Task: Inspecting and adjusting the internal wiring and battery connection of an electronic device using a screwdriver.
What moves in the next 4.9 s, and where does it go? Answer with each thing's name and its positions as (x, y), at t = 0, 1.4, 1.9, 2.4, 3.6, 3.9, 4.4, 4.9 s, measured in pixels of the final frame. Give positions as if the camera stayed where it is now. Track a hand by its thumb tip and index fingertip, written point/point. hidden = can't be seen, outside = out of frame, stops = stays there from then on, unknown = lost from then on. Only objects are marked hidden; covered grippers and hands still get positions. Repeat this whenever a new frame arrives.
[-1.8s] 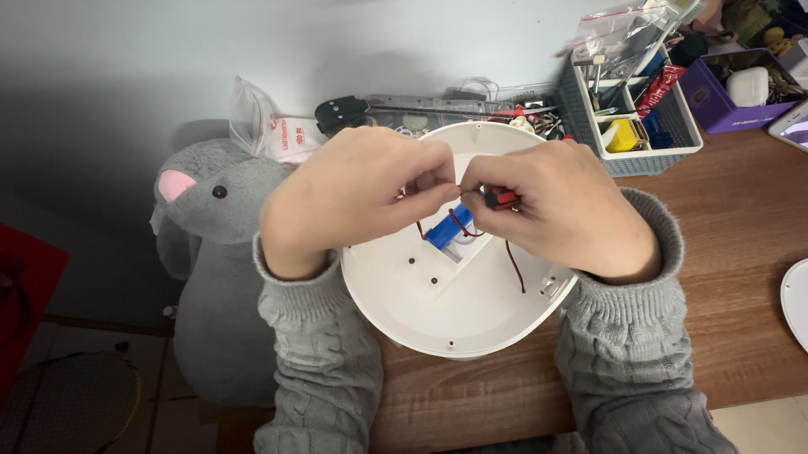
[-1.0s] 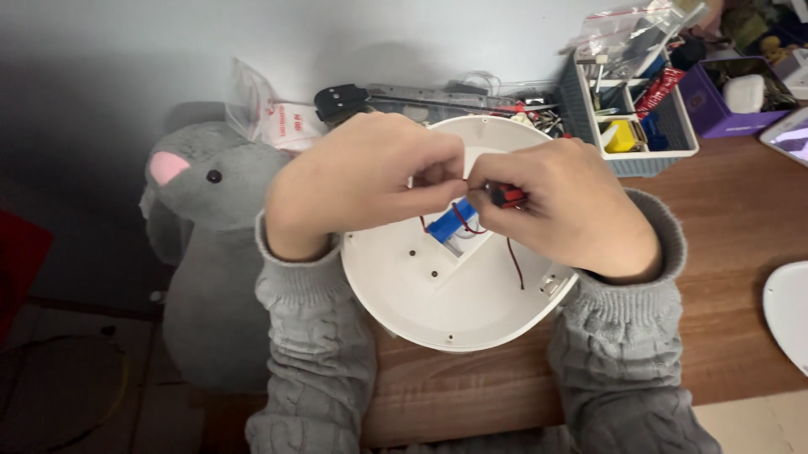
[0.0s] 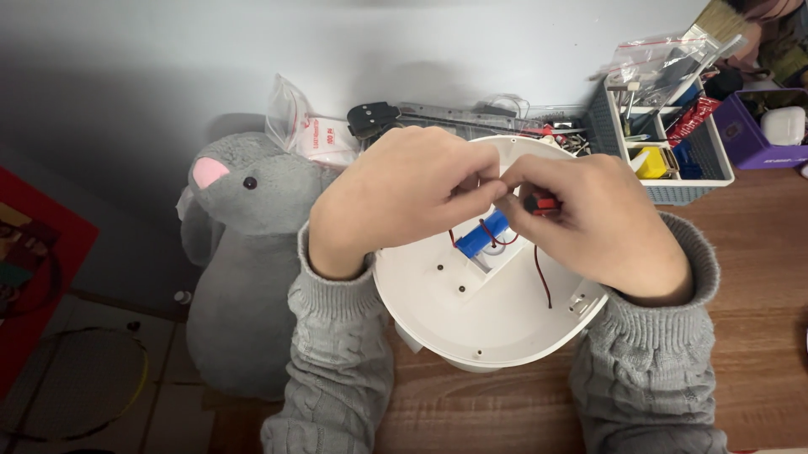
red and black screwdriver: (540, 203) (540, 205) (544, 211) (547, 217) (549, 216) (555, 219) (556, 222) (555, 210)
red and black battery wires with connector: (506, 190) (498, 195) (496, 197) (497, 199) (504, 206) stops
left hand: (503, 184)/(459, 195) (489, 191)/(451, 200) (485, 186)/(449, 200) (487, 194)/(461, 203) (496, 201)/(472, 201) (492, 201)/(474, 200) (492, 204)/(476, 207) (494, 203)/(474, 201)
right hand: (512, 199)/(511, 207) (508, 203)/(502, 208) (500, 206)/(502, 214) (500, 210)/(507, 222) (506, 217)/(513, 222) (505, 221)/(514, 227) (506, 225)/(511, 229) (507, 214)/(509, 224)

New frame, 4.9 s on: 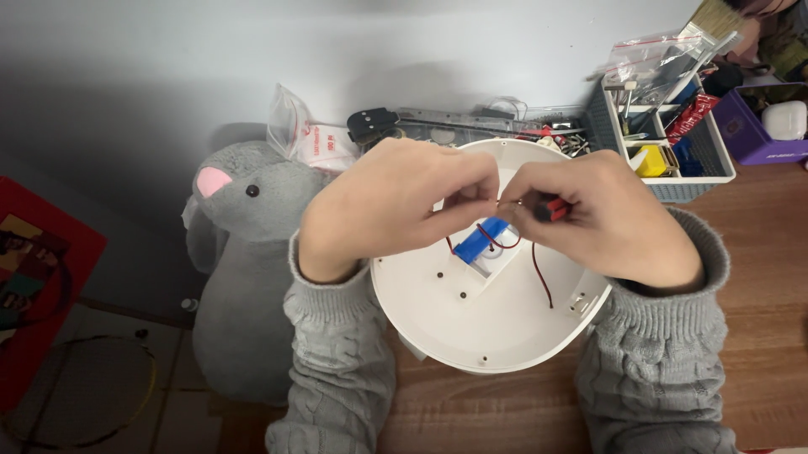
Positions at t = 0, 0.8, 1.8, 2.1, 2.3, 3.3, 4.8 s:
red and black battery wires with connector: (497, 206) (501, 204) (495, 219) (496, 219) (498, 218) (499, 221) (499, 228)
left hand: (489, 205)/(470, 204) (484, 197)/(489, 201) (480, 209)/(464, 216) (494, 220)/(485, 215) (491, 206)/(462, 219) (486, 211)/(462, 220) (491, 223)/(468, 224)
right hand: (503, 216)/(505, 226) (507, 213)/(513, 226) (506, 231)/(506, 245) (505, 231)/(514, 244) (505, 228)/(516, 239) (509, 232)/(515, 243) (510, 235)/(511, 239)

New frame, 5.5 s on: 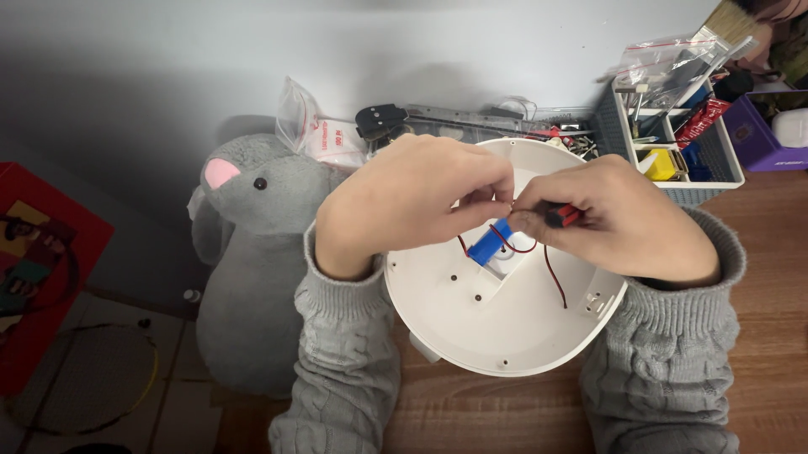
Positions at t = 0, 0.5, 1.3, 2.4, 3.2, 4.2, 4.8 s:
red and black screwdriver: (562, 216) (564, 220) (572, 215) (575, 206) (584, 206) (591, 199) (599, 195)
red and black battery wires with connector: (511, 211) (509, 218) (516, 209) (517, 204) (520, 203) (527, 195) (533, 194)
left hand: (495, 203)/(488, 208) (492, 212)/(484, 218) (495, 203)/(494, 205) (501, 201)/(496, 205) (503, 196)/(503, 195) (522, 193)/(484, 196) (525, 202)/(495, 214)
right hand: (516, 226)/(517, 240) (519, 229)/(521, 242) (518, 225)/(524, 241) (521, 212)/(527, 223) (522, 213)/(522, 226) (526, 203)/(525, 188) (535, 199)/(541, 187)

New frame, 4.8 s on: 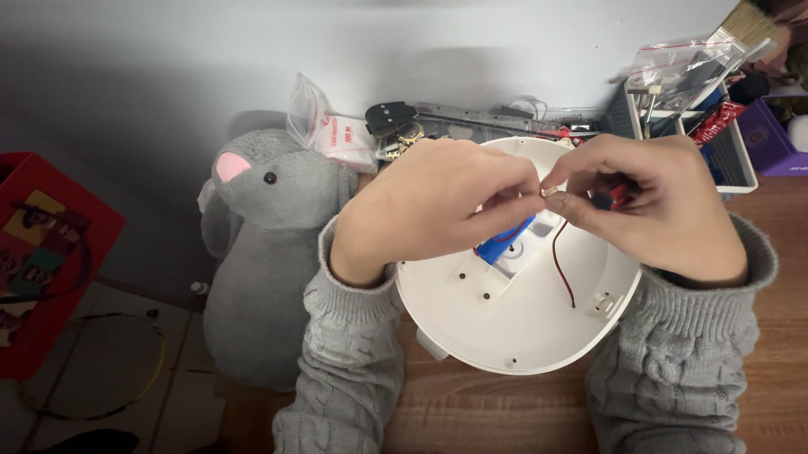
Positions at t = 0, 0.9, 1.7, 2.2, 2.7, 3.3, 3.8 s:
red and black screwdriver: (611, 195) (588, 202) (600, 200) (592, 206) (602, 200) (627, 195) (623, 194)
red and black battery wires with connector: (544, 193) (533, 206) (542, 200) (540, 205) (549, 211) (551, 195) (549, 189)
left hand: (537, 202)/(506, 212) (524, 213)/(485, 220) (535, 207)/(495, 219) (534, 213)/(489, 219) (536, 214)/(499, 223) (537, 200)/(502, 207) (529, 181)/(514, 193)
right hand: (546, 198)/(552, 187) (538, 206)/(554, 230) (548, 198)/(546, 205) (544, 204)/(559, 225) (552, 198)/(564, 223) (555, 200)/(556, 184) (548, 199)/(563, 182)

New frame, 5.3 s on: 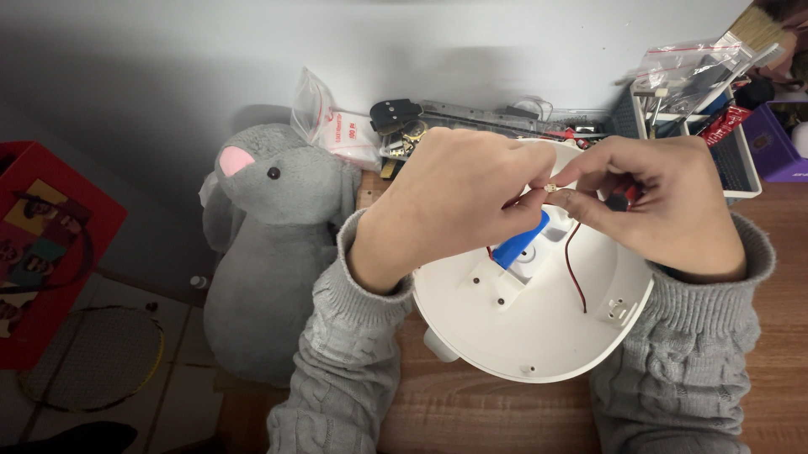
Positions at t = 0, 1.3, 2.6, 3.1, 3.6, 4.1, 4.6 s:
red and black screwdriver: (622, 198) (628, 197) (627, 195) (612, 202) (605, 207) (618, 210) (629, 211)
red and black battery wires with connector: (550, 189) (551, 190) (557, 180) (548, 196) (547, 206) (558, 211) (559, 210)
left hand: (532, 187)/(516, 184) (528, 184)/(513, 187) (537, 180)/(513, 194) (537, 198)/(518, 199) (536, 201)/(506, 205) (541, 203)/(520, 212) (542, 206)/(514, 209)
right hand: (548, 197)/(558, 182) (550, 197)/(560, 181) (564, 182)/(570, 170) (549, 205)/(557, 213) (550, 209)/(557, 226) (567, 209)/(579, 229) (580, 215)/(569, 230)

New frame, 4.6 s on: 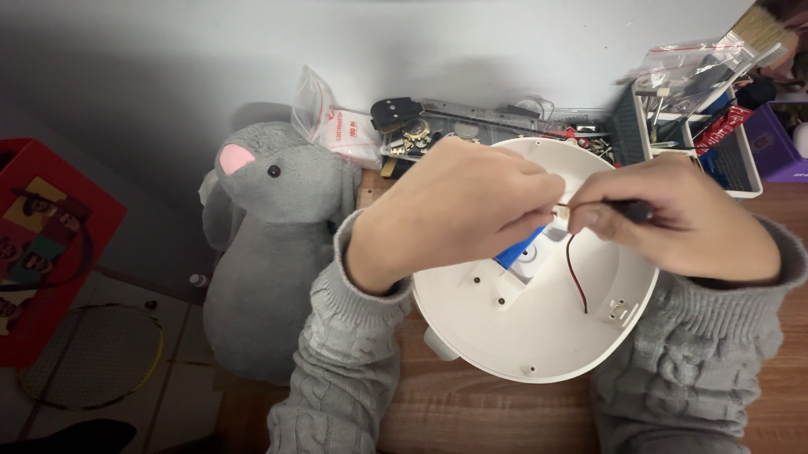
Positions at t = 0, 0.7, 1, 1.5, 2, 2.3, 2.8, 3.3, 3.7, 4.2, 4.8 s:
red and black screwdriver: (631, 211) (619, 209) (609, 212) (608, 212) (602, 216) (603, 218) (600, 223) (598, 216) (617, 206) (603, 226) (617, 218)
red and black battery wires with connector: (561, 209) (553, 202) (543, 201) (543, 203) (535, 210) (537, 212) (553, 227) (551, 216) (541, 189) (543, 202) (548, 194)
left hand: (543, 205)/(515, 209) (541, 199)/(504, 203) (538, 201)/(502, 202) (530, 199)/(527, 195) (523, 207)/(562, 191) (523, 209)/(569, 192) (535, 218)/(548, 197) (530, 204)/(535, 191) (528, 193)/(519, 176) (522, 196)/(502, 199) (528, 189)/(523, 192)
right hand: (582, 215)/(571, 230) (552, 216)/(553, 198) (551, 211)/(546, 217) (554, 208)/(546, 218) (554, 213)/(538, 215) (558, 213)/(528, 204) (561, 216)/(545, 227) (554, 207)/(543, 216) (553, 195)/(560, 180) (543, 200)/(547, 200) (545, 197)/(561, 196)

